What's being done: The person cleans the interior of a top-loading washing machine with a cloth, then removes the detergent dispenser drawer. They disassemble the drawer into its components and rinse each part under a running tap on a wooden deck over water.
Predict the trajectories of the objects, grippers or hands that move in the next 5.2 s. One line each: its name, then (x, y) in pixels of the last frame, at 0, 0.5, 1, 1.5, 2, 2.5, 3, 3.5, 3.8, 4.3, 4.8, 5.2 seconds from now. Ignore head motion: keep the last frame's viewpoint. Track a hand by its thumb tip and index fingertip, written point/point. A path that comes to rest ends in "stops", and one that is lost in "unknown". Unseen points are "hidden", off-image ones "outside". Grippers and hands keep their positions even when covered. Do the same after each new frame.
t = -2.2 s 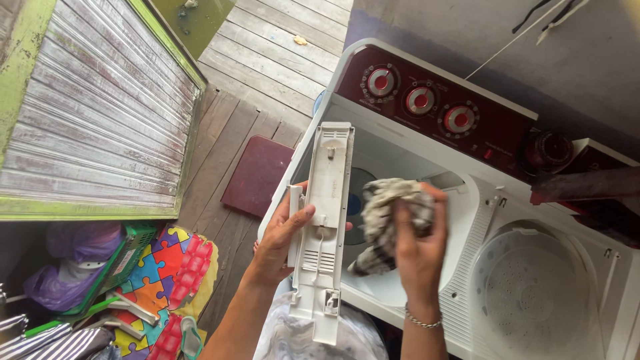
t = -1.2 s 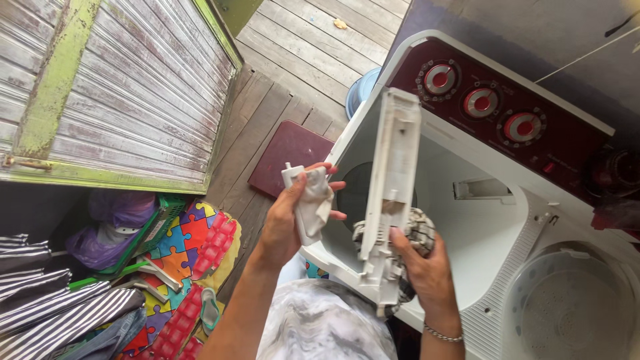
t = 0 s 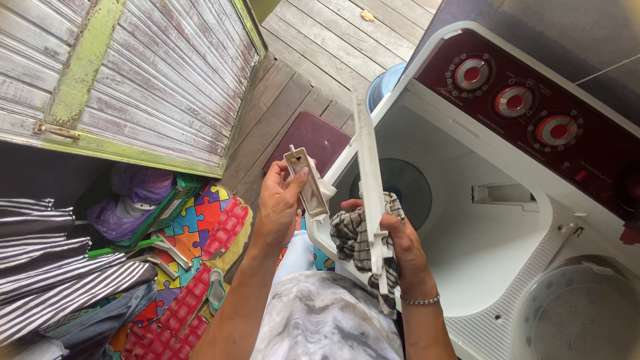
long white plastic panel: (372, 195) (333, 142) (265, 71) (317, 55) outside outside outside outside outside outside (546, 12) (490, 71)
small white mesh lint filter: (309, 184) (267, 142) (199, 61) (253, 0) outside outside outside outside outside outside (599, 2) (571, 51)
black and white checkered cloth: (362, 240) (353, 203) (268, 137) (305, 116) outside outside outside outside outside outside outside (474, 43)
left hand: (302, 172)/(302, 164) (264, 130)/(264, 124) (203, 46)/(212, 46) outside outside outside outside outside outside outside (621, 1)/(609, 12) (583, 59)/(578, 61)
right hand: (381, 213)/(354, 201) (337, 178)/(342, 172) (263, 116)/(271, 119) (311, 95)/(318, 102) outside outside outside outside outside outside outside/(522, 12) (486, 55)/(473, 72)

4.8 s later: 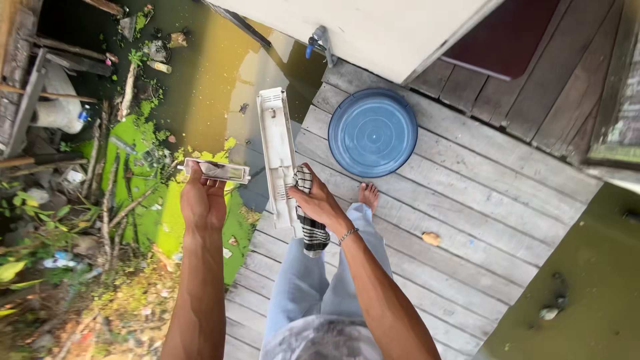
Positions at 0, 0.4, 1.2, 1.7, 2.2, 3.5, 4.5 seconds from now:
long white plastic panel: (279, 160) (300, 129) (379, 129) (351, 115) (320, 128) stops
small white mesh lint filter: (217, 171) (220, 152) (242, 115) (259, 112) (269, 111) (277, 105) (273, 101)
black and white checkered cloth: (310, 212) (336, 162) (367, 129) (379, 116) (288, 120) (292, 109) (316, 104)
left hand: (192, 165)/(201, 156) (205, 142)/(210, 140) (237, 106)/(241, 106) (254, 101)/(261, 102) (266, 97)/(271, 99) (280, 93)/(281, 93) (269, 90)/(270, 90)
right hand: (292, 195)/(305, 171) (318, 148)/(326, 129) (385, 123)/(393, 113) (366, 117)/(376, 98) (274, 114)/(278, 105) (286, 96)/(290, 86) (309, 95)/(311, 92)

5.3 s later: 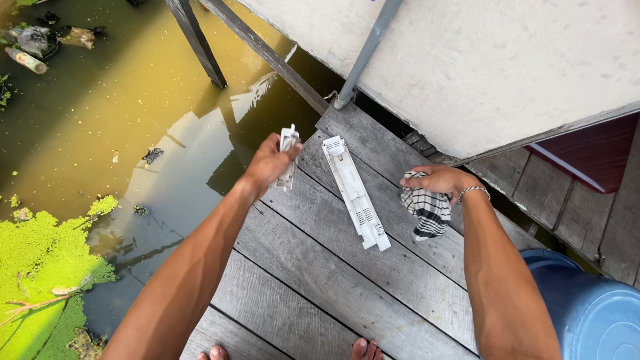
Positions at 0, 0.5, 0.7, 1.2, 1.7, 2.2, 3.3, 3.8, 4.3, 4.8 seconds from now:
long white plastic panel: (354, 193) (352, 193) (353, 184) (302, 157) (143, 122) (308, 113) (328, 82) (288, 84) (302, 97) (304, 89)
small white mesh lint filter: (288, 157) (315, 207) (316, 207) (301, 211) stops
black and white checkered cloth: (426, 206) (413, 218) (413, 218) (413, 218) (413, 218) (413, 218) (406, 197) (319, 88) (327, 121) (350, 121)
left hand: (301, 145)/(296, 146) (322, 217)/(304, 202) (320, 216)/(309, 198) (306, 119)/(330, 133) (308, 99)/(325, 92) (291, 90)/(298, 84) (324, 93)/(327, 89) (295, 84)/(315, 93) (304, 88)/(313, 96) (308, 83)/(321, 97)
right hand: (404, 185)/(410, 177) (334, 203)/(364, 165) (345, 186)/(356, 175) (360, 155)/(341, 133) (329, 140)/(354, 132) outside (411, 196)/(421, 181) (327, 116)/(314, 89) (331, 127)/(323, 103) (342, 131)/(337, 112)

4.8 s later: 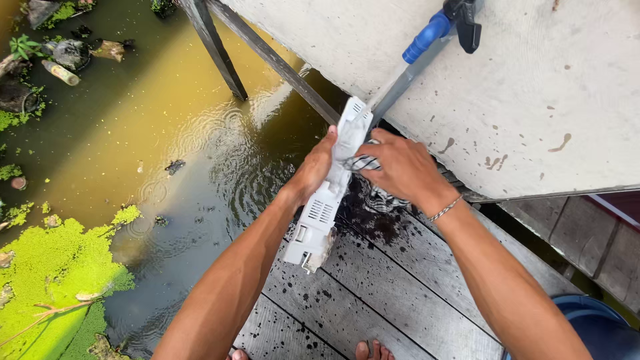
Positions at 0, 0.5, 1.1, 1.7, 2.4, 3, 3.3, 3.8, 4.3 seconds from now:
long white plastic panel: (330, 182) (338, 177) (316, 187) (304, 193) (320, 161) (327, 143) (317, 150) (307, 141) (325, 140)
black and white checkered cloth: (375, 180) (410, 205) (410, 205) (410, 205) (400, 203) (343, 166) (341, 160) (326, 159) (351, 157)
left hand: (332, 128)/(344, 137) (346, 140)/(352, 137) (336, 150)/(338, 148) (318, 155)/(310, 147) (323, 121)/(323, 108) (317, 96)/(343, 114) (294, 103)/(329, 118) (281, 103)/(318, 114) (306, 92)/(345, 109)
right hand: (366, 178)/(360, 157) (424, 141)/(422, 138) (456, 45)/(472, 10) (495, 38)/(479, 55) (404, 207)/(411, 192) (335, 171)/(338, 156) (333, 183)/(333, 164) (319, 186)/(311, 162) (353, 144)/(348, 144)

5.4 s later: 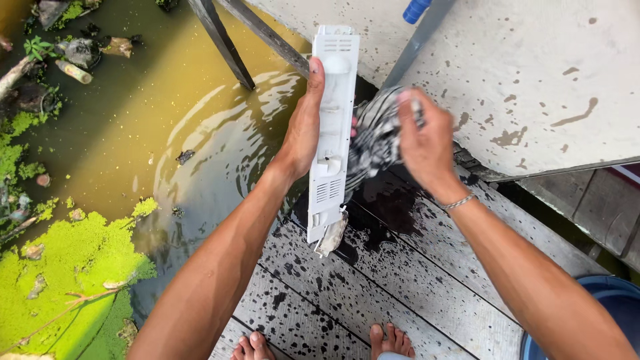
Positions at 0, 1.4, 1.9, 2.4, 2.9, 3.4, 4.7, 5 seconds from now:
long white plastic panel: (332, 132) (450, 254) (455, 235) stops
small white mesh lint filter: (331, 237) (345, 223) (353, 225) (348, 209) (364, 205) (361, 197) (403, 175) (398, 170)
black and white checkered cloth: (378, 135) (409, 226) (476, 255) stops
left hand: (309, 69)/(350, 96) (361, 235)/(336, 206) (348, 214)/(344, 210) (348, 196)/(343, 186) (355, 191)/(352, 192) (347, 181)/(347, 187) (263, 153)/(269, 153) (225, 175)/(228, 157)
right hand: (399, 101)/(390, 108) (454, 258)/(465, 245) (366, 216)/(361, 193) (355, 201)/(344, 185) (369, 195)/(353, 188) (374, 187)/(357, 190) (405, 172)/(397, 164) (394, 180)/(395, 145)

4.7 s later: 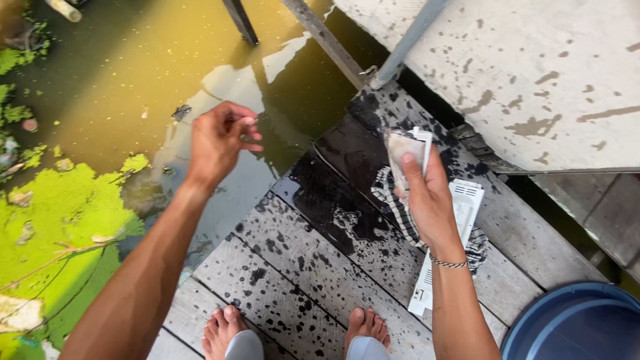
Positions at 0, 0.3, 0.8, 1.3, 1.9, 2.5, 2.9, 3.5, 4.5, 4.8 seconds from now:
small white mesh lint filter: (408, 160) (403, 154) (387, 143) (398, 139) outside outside (342, 63) (340, 116) (336, 127) (337, 131)
left hand: (250, 118)/(257, 119) (209, 139)/(214, 118) (339, 127)/(339, 118) (347, 152)/(348, 133) (266, 112)/(256, 80) (353, 75)/(365, 80) (316, 58)/(340, 80) (339, 84)/(336, 82) (332, 95)/(331, 92) (318, 94)/(324, 93)
right hand: (410, 157)/(403, 146) (396, 165)/(403, 125) (370, 146)/(385, 116) (393, 133)/(398, 113) outside outside (323, 63)/(347, 46) (349, 98)/(336, 93) (346, 111)/(344, 104) (344, 113)/(339, 108)

